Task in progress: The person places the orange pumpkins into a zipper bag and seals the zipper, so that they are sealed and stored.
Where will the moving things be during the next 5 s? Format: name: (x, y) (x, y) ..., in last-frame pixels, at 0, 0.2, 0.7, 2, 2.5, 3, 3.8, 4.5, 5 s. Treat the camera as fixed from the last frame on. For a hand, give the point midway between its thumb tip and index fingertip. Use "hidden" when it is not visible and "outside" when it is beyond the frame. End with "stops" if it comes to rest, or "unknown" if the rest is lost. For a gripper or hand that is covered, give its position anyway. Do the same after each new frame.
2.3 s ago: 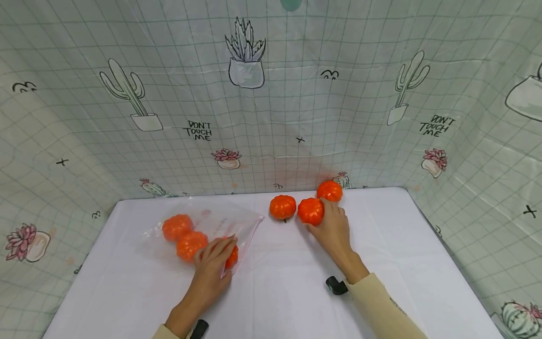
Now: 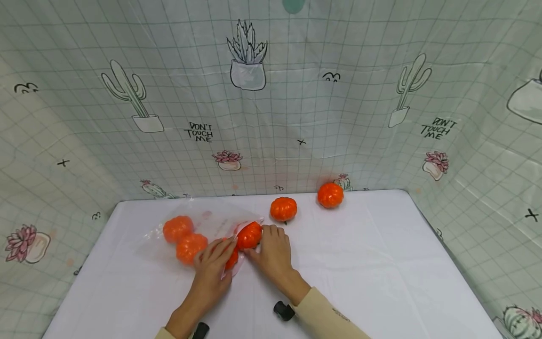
small orange pumpkin: (248, 235) (245, 231) (242, 229) (232, 228) stops
small orange pumpkin: (284, 209) (284, 209) (284, 209) (284, 209) (284, 209) (283, 209) (281, 220) (258, 239) (249, 235)
right hand: (256, 237) (253, 234) (252, 233) (295, 216) (295, 212) (287, 209) (284, 220) (262, 239) (252, 233)

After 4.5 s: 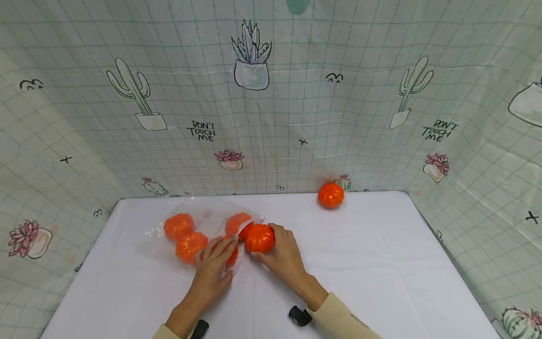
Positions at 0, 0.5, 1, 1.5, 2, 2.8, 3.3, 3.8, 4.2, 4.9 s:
small orange pumpkin: (259, 238) (250, 234) (249, 234) (245, 230) (243, 228) (238, 226) stops
right hand: (263, 238) (253, 233) (254, 234) (253, 231) (253, 231) (256, 232) (289, 223) (319, 211) (333, 203) (332, 196)

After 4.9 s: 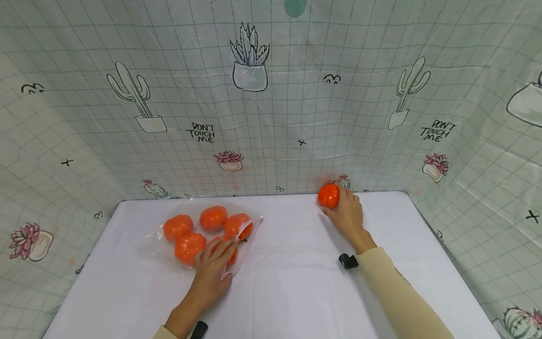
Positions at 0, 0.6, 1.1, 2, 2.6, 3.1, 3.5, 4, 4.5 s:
small orange pumpkin: (329, 196) (329, 198) (323, 202) (278, 230) (266, 235) (261, 236) (260, 235) (255, 235) (249, 234)
right hand: (331, 197) (332, 198) (326, 203) (283, 230) (271, 235) (266, 237) (265, 235) (259, 234) (252, 232)

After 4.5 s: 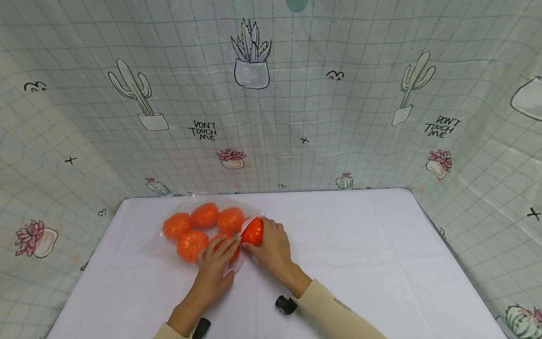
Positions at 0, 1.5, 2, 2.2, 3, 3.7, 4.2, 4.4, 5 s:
small orange pumpkin: (252, 232) (245, 228) (245, 227) (244, 226) (242, 223) (239, 222) stops

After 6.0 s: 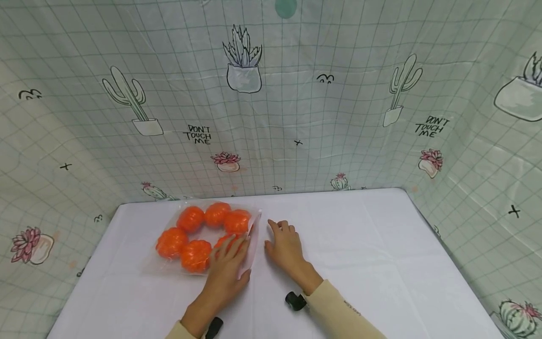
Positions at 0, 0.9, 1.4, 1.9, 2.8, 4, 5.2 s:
left hand: (253, 252) (262, 251) (257, 226) (257, 207) (259, 203) (259, 208) (259, 208)
right hand: (270, 230) (275, 229) (276, 228) (277, 225) (275, 222) (269, 215) (261, 213)

